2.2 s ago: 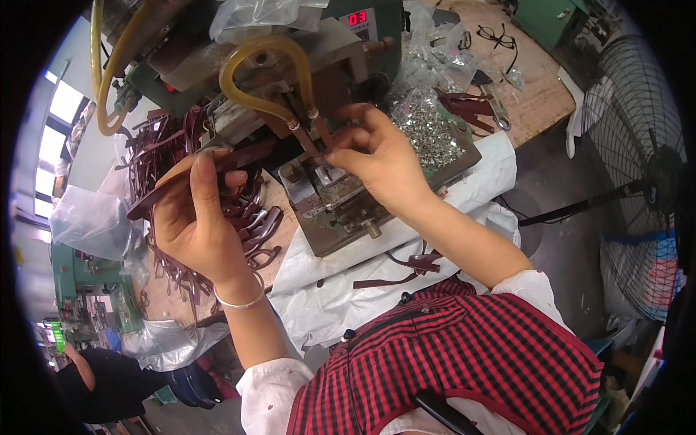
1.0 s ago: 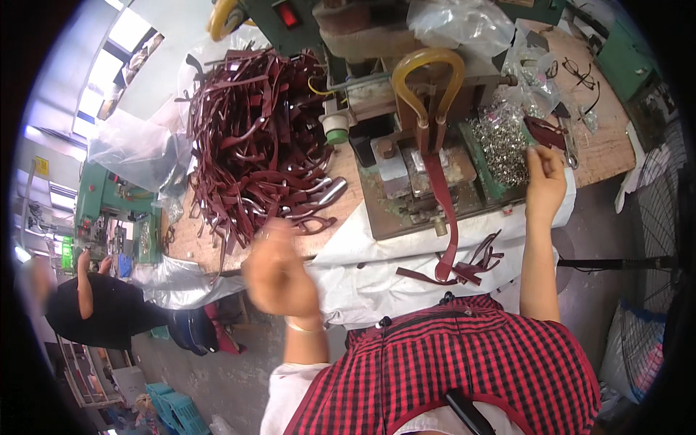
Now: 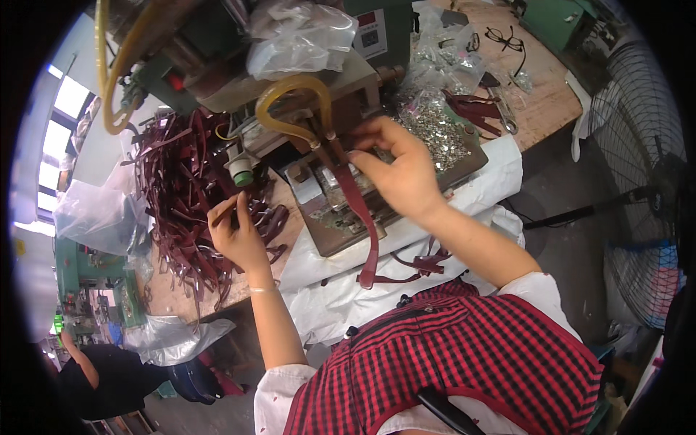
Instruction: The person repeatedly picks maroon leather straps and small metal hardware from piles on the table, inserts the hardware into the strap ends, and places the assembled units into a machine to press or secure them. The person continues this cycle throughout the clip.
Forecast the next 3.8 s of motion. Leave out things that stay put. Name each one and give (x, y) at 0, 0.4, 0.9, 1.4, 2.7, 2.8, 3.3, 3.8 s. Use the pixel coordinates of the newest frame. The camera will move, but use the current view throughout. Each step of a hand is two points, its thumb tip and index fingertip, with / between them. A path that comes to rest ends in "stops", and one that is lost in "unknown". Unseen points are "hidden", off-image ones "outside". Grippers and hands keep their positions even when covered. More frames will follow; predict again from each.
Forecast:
maroon strap: (234, 208) (314, 229) (367, 214) (399, 213) hidden hidden hidden hidden
maroon strap: hidden hidden hidden hidden (268, 229) (334, 236) (367, 211) (393, 212)
small metal hardware piece: hidden hidden hidden hidden (336, 160) (346, 171) hidden hidden
left hand: (239, 194)/(238, 194) (335, 224)/(324, 221) (378, 208)/(376, 208) (211, 241)/(205, 234) (291, 236)/(279, 224) (352, 240)/(343, 228) (380, 216)/(377, 211) (207, 219)/(196, 212)
right hand: (356, 151)/(357, 129) (351, 169)/(348, 129) (421, 146)/(421, 134) (464, 126)/(466, 120) (347, 165)/(347, 126) (362, 167)/(356, 128) (421, 145)/(419, 132) (429, 124)/(430, 120)

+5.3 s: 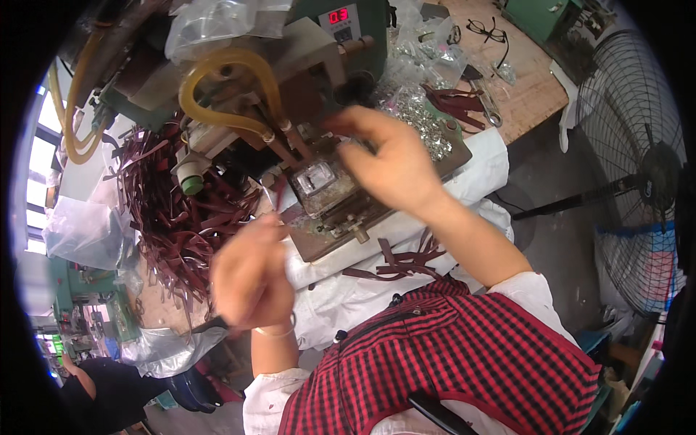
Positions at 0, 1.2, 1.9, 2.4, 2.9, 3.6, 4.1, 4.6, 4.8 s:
maroon strap: (272, 237) (183, 198) (339, 227) (344, 228) (344, 228) (344, 228) hidden hidden hidden
maroon strap: hidden hidden hidden hidden hidden (234, 234) (181, 201) (339, 225) (339, 225)
small metal hardware piece: hidden hidden hidden hidden hidden (379, 123) (306, 162) hidden hidden
left hand: (283, 239)/(271, 234) (182, 179)/(186, 172) (351, 219)/(350, 216) (326, 250)/(320, 241) (222, 188)/(216, 196) (238, 234)/(231, 233) (193, 182)/(199, 173) (345, 218)/(346, 213) (350, 212)/(346, 211)
right hand: (346, 152)/(337, 124) (314, 164)/(311, 136) (413, 137)/(413, 129) (402, 140)/(399, 130) (405, 139)/(407, 129) (385, 132)/(382, 123) (311, 163)/(312, 134) (413, 143)/(415, 132) (412, 135)/(415, 127)

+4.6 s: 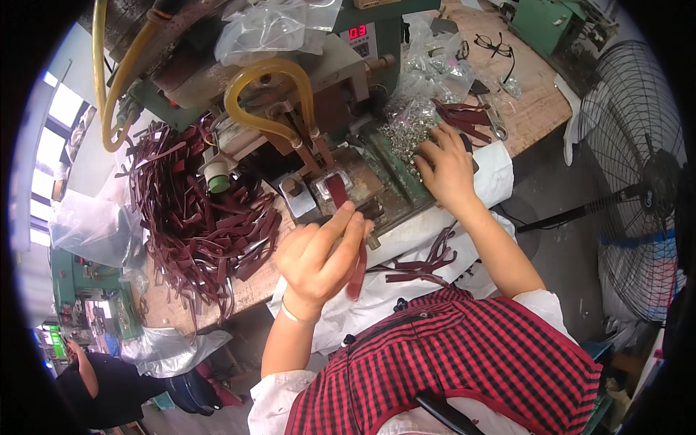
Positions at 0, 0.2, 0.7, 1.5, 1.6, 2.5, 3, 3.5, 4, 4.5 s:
maroon strap: hidden hidden hidden (246, 216) (247, 211) (356, 230) (358, 233) (358, 233) (358, 233) hidden
maroon strap: hidden hidden hidden hidden hidden hidden hidden hidden (239, 215) (285, 258)
small metal hardware piece: hidden hidden hidden (373, 160) (356, 159) hidden hidden hidden hidden hidden
small metal hardware piece: hidden hidden hidden hidden hidden hidden hidden hidden (347, 160) (332, 184)
left hand: (358, 225)/(359, 220) (362, 219)/(360, 217) (325, 264)/(322, 255) (249, 220)/(249, 222) (249, 214)/(249, 216) (366, 223)/(363, 218) (340, 266)/(339, 258) (217, 201)/(210, 217) (244, 216)/(246, 211) (294, 255)/(284, 248)
right hand: (420, 156)/(422, 145) (420, 148)/(423, 140) (428, 146)/(427, 137) (391, 164)/(389, 137) (369, 162)/(367, 128) (415, 157)/(415, 141) (407, 134)/(408, 124) (403, 138)/(402, 130) (357, 164)/(353, 143) (337, 188)/(338, 145)

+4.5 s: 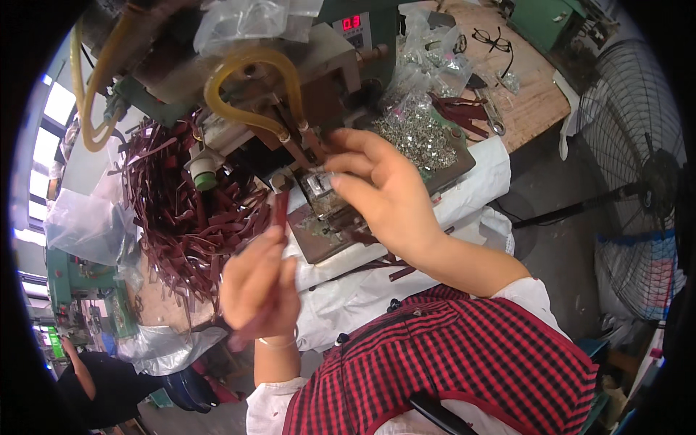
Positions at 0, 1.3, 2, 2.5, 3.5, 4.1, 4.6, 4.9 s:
maroon strap: (275, 256) (352, 229) (352, 229) hidden hidden hidden hidden hidden
maroon strap: hidden hidden (237, 216) (348, 225) (356, 227) (356, 227) hidden hidden
maroon strap: hidden hidden hidden hidden hidden (229, 207) (315, 240) (346, 223)
small metal hardware piece: hidden (402, 127) (330, 158) hidden hidden hidden hidden hidden
small metal hardware piece: hidden hidden hidden hidden hidden (330, 157) (332, 177) hidden
left hand: (284, 252)/(274, 245) (202, 201)/(193, 202) (244, 214)/(241, 212) (357, 219)/(355, 218) (227, 214)/(229, 214) (232, 203)/(233, 210) (325, 242)/(320, 233) (356, 219)/(356, 215)
right hand: (330, 181)/(332, 137) (406, 131)/(408, 122) (335, 161)/(336, 132) (397, 144)/(398, 126) (406, 130)/(401, 123) (335, 162)/(335, 143) (344, 181)/(336, 145) (411, 147)/(414, 137)

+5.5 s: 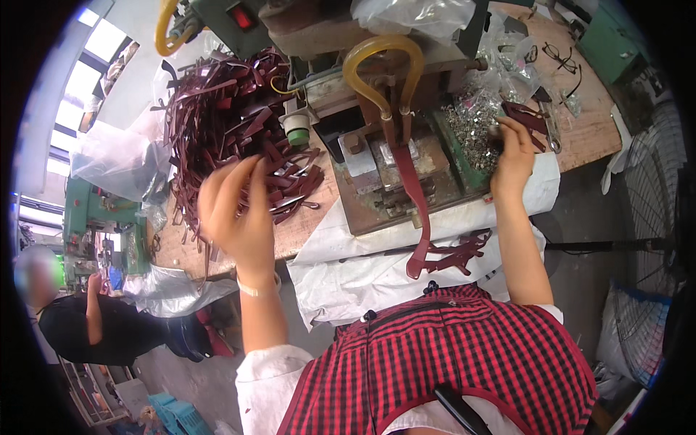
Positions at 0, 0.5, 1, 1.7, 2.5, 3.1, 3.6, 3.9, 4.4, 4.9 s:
maroon strap: hidden (287, 152) (289, 171) (314, 199) (420, 202) (428, 203) (428, 203) (428, 203) (428, 203) hidden
maroon strap: hidden hidden hidden hidden hidden hidden hidden hidden (247, 195) (411, 200)
small metal hardware piece: hidden (507, 149) (399, 134) (379, 142) hidden hidden hidden hidden hidden hidden
small metal hardware piece: hidden hidden hidden hidden hidden hidden hidden (479, 132) (387, 137) hidden
left hand: (260, 166)/(257, 167) (291, 148)/(283, 148) (288, 177)/(288, 167) (290, 184)/(303, 182) (420, 207)/(421, 205) (343, 231)/(345, 225) (289, 157)/(287, 158) (291, 149)/(290, 147) (256, 176)/(264, 160) (423, 199)/(423, 194)
right hand: (503, 126)/(498, 118) (511, 156)/(512, 147) (405, 140)/(408, 114) (391, 146)/(403, 108) (475, 147)/(480, 137) (493, 108)/(497, 104) (438, 125)/(435, 122) (483, 139)/(481, 128) (393, 141)/(398, 113) (498, 112)/(510, 92)

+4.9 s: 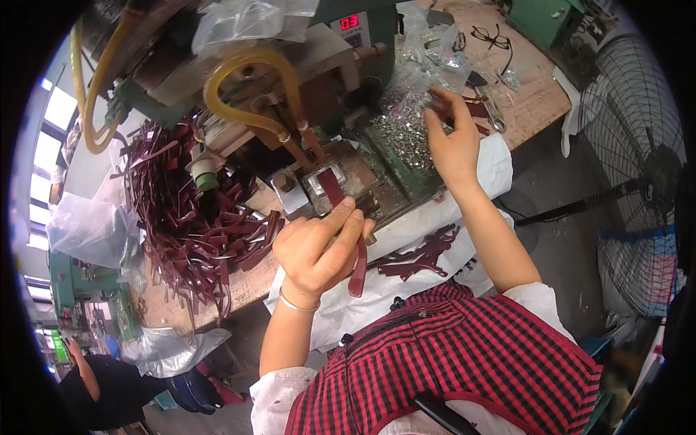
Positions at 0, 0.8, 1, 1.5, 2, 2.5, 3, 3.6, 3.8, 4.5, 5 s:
maroon strap: hidden hidden hidden (231, 218) (272, 246) (200, 210) (203, 242) (195, 255) (196, 232) (345, 222) (342, 224)
small metal hardware piece: hidden hidden hidden hidden hidden hidden hidden (365, 144) (316, 163) hidden hidden
left hand: (362, 217)/(358, 213) (199, 265)/(196, 254) (247, 255)/(242, 247) (235, 222)/(230, 225) (264, 252)/(259, 231) (199, 197)/(195, 186) (192, 239)/(199, 223) (200, 250)/(210, 239) (194, 224)/(198, 212) (350, 217)/(352, 214) (349, 215)/(346, 212)
right hand: (427, 112)/(435, 89) (347, 138)/(349, 139) (346, 138)/(349, 139) (413, 132)/(412, 120) (343, 141)/(342, 142) (355, 142)/(354, 140) (399, 142)/(402, 131) (374, 146)/(374, 139) (324, 165)/(320, 141) (404, 129)/(405, 103) (360, 148)/(359, 147)

